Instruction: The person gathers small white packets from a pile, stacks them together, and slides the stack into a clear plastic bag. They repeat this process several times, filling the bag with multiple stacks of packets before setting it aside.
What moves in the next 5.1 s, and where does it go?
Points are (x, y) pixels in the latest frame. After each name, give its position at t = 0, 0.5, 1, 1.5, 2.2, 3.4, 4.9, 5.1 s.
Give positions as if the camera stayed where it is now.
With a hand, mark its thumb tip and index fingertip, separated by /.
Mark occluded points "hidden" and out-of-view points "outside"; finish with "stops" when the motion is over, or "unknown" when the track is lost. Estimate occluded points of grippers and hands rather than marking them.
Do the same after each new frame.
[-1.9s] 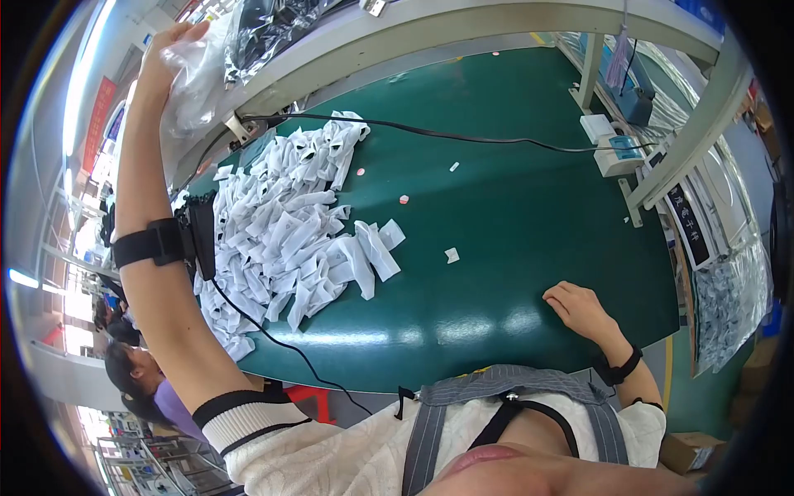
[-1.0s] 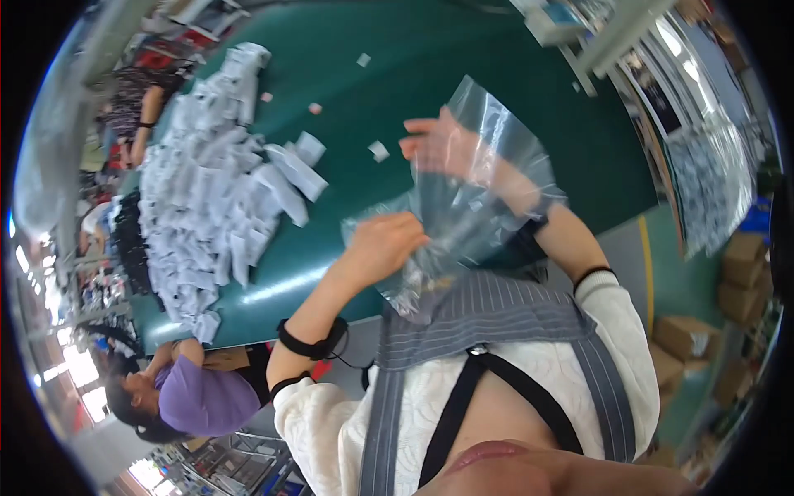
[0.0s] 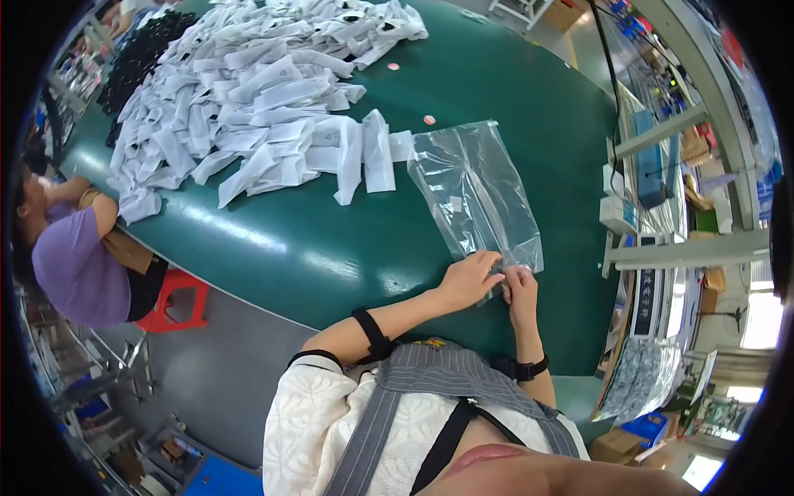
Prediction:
clear plastic bag: (475, 198) (479, 200) (472, 237) (473, 225) (473, 215) (474, 165) stops
stack of white packets: hidden hidden hidden hidden hidden (356, 215) (374, 249) (370, 251)
left hand: (502, 276)/(499, 259) (465, 212)/(461, 220) (532, 344)/(540, 335) (447, 241)/(453, 197) (423, 230)/(428, 214) (362, 219)/(357, 219) (370, 265)/(367, 253) (377, 258)/(372, 246)
right hand: (511, 266)/(504, 270) (531, 265)/(523, 283) (459, 249)/(453, 236) (445, 188)/(449, 167) (480, 184)/(491, 169) (390, 202)/(389, 193) (354, 200)/(344, 185) (258, 178)/(237, 163)

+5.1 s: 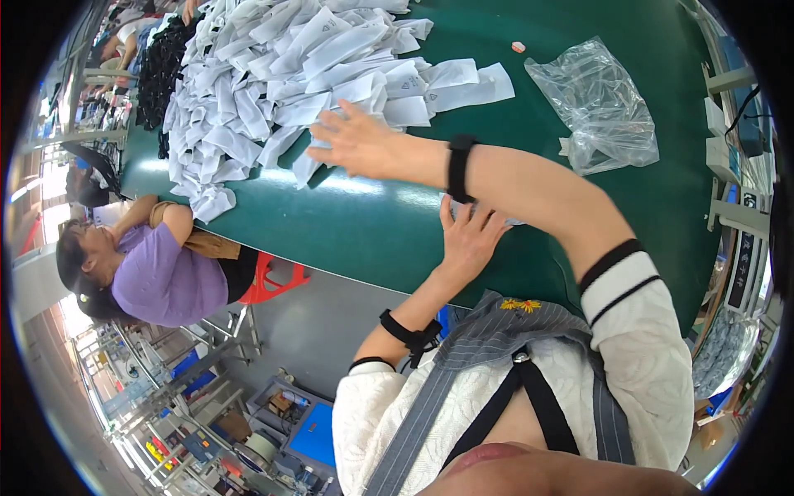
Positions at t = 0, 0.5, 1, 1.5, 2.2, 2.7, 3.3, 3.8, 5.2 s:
clear plastic bag: (595, 104) (595, 104) (595, 104) (595, 104) (595, 104) (595, 104) (588, 86) (615, 176) (650, 151)
stack of white packets: (496, 218) (512, 253) (510, 257) (513, 243) (513, 248) (491, 240) (609, 186) (626, 124) (656, 125)
loose bunch of white packets: (366, 112) (431, 155) (462, 132) (462, 132) (462, 132) (462, 132) (462, 132) (462, 132) hidden
left hand: (504, 225)/(500, 214) (506, 275)/(506, 247) (498, 265)/(497, 242) (495, 260)/(489, 224) (492, 271)/(490, 227) (474, 262)/(470, 215) (590, 122)/(600, 111) (617, 259)/(647, 236) (437, 148)/(428, 114)
right hand: (347, 156)/(317, 147) (439, 162)/(414, 147) (507, 241)/(505, 226) (497, 172)/(494, 165) (477, 180)/(470, 163) (487, 251)/(465, 207) (585, 219)/(617, 166) (596, 144)/(619, 120) (450, 136)/(446, 111)

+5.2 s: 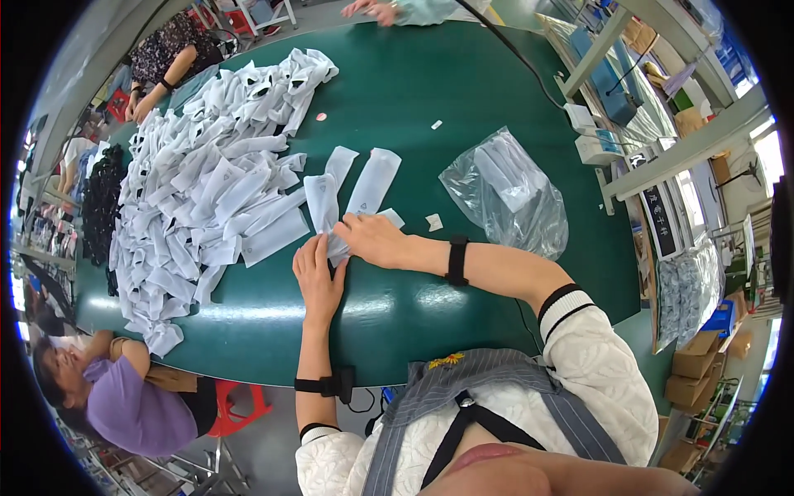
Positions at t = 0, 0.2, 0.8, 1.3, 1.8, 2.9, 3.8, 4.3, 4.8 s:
stack of white packets: (337, 246) (331, 252) (392, 293) (384, 269) (386, 271) (405, 281) (410, 266) (397, 288) (387, 292)
small white packet: (340, 165) (340, 165) (340, 165) (340, 165) (340, 165) (340, 165) (338, 194) hidden hidden
left hand: (342, 260)/(326, 235) (337, 259)/(322, 235) (393, 304)/(391, 292) (390, 285)/(386, 267) (399, 284)/(392, 261) (419, 298)/(403, 271) (415, 291)/(394, 262) (398, 317)/(387, 276) (340, 274)/(340, 247)
right hand: (350, 248)/(341, 228) (344, 255)/(338, 238) (402, 241)/(395, 223) (419, 250)/(415, 246) (400, 165)/(380, 156) (326, 246)/(312, 241) (351, 171)/(340, 161) (408, 280)/(389, 256) (398, 317)/(368, 275)

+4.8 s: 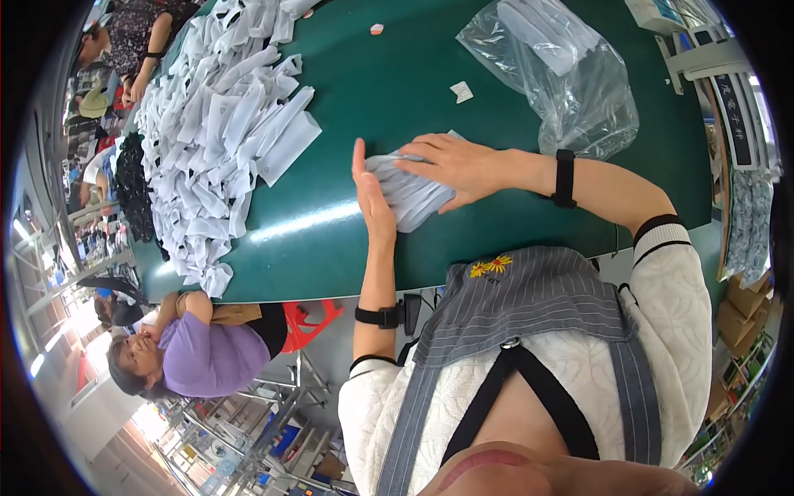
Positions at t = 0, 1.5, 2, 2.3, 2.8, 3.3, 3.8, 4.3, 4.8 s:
stack of white packets: (413, 184) (499, 75) (503, 80) stops
stack of white packets: hidden hidden hidden hidden (430, 191) (474, 209) (456, 176) (464, 185) (446, 190)
loose bunch of white packets: (279, 124) (279, 124) (286, 129) (349, 125) (347, 116) stops
left hand: (364, 173)/(363, 143) (573, 163)/(578, 130) (285, 123)/(268, 119) (375, 121)/(351, 112) (416, 202)/(401, 180) (454, 230)/(449, 214) (447, 201)/(443, 190) (450, 208)/(444, 183) (439, 210)/(429, 186)
right hand: (443, 208)/(397, 167) (519, 105)/(525, 58) (649, 127)/(640, 109) (490, 134)/(471, 113) (448, 197)/(447, 177) (409, 148)/(412, 139) (477, 165)/(484, 161) (438, 128)/(423, 114) (467, 164)/(465, 159)

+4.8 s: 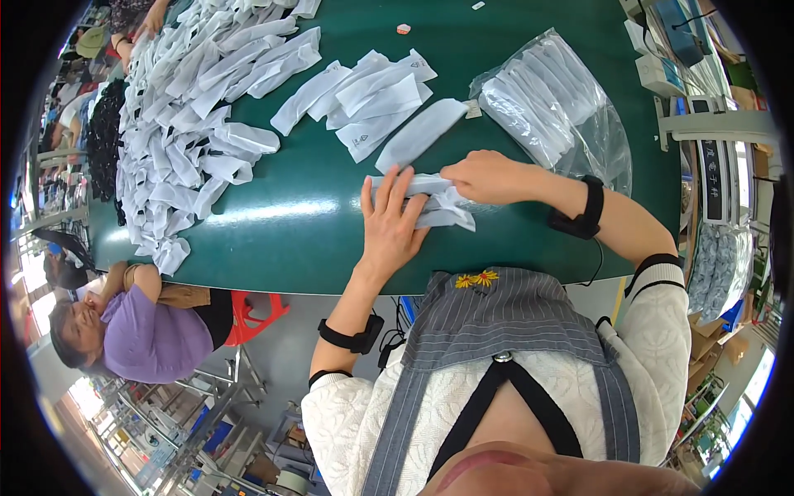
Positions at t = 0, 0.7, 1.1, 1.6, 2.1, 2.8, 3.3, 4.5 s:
stack of white packets: (434, 202) (445, 194) (449, 198) (446, 202) (458, 191) (443, 198) (444, 201) (418, 205)
left hand: (422, 220)/(420, 195) (448, 222)/(424, 179) (444, 226)/(424, 188) (438, 227)/(431, 192) (452, 218)/(435, 174) (436, 221)/(420, 176) (433, 227)/(417, 180) unknown
right hand: (460, 180)/(458, 176) (434, 109)/(433, 99) (458, 143)/(451, 139) (460, 172)/(444, 174) (420, 107)/(408, 95) (432, 131)/(428, 119) (443, 174)/(433, 137) (442, 228)/(410, 194)

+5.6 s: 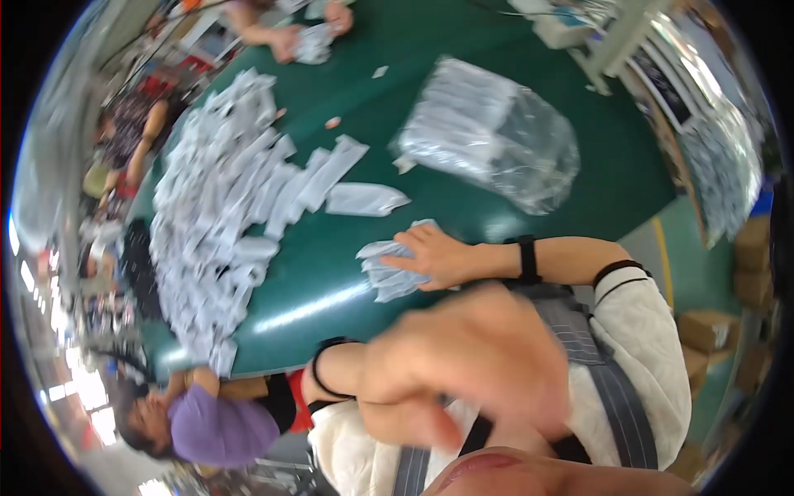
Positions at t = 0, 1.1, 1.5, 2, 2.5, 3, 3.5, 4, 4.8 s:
clear plastic bag: (490, 134) (490, 134) (490, 134) (490, 134) (490, 134) (484, 143) (479, 139) (466, 144) (212, 236)
stack of white packets: (399, 263) (479, 248) (563, 249) (601, 226) (616, 205) (523, 168) (483, 122) (462, 127) (462, 127)
left hand: (456, 377)/(565, 354) (692, 265)/(710, 260) outside outside (620, 339)/(632, 327) (536, 210)/(536, 197) (524, 215)/(533, 196) (367, 367)/(367, 353) (209, 329)/(211, 345)
right hand: (425, 282)/(390, 257) (495, 259)/(487, 247) (579, 283)/(572, 238) (615, 259)/(621, 212) (621, 236)/(632, 192) (541, 211)/(535, 163) (459, 126)/(461, 82) (579, 172)/(571, 150) (311, 52)/(311, 42)

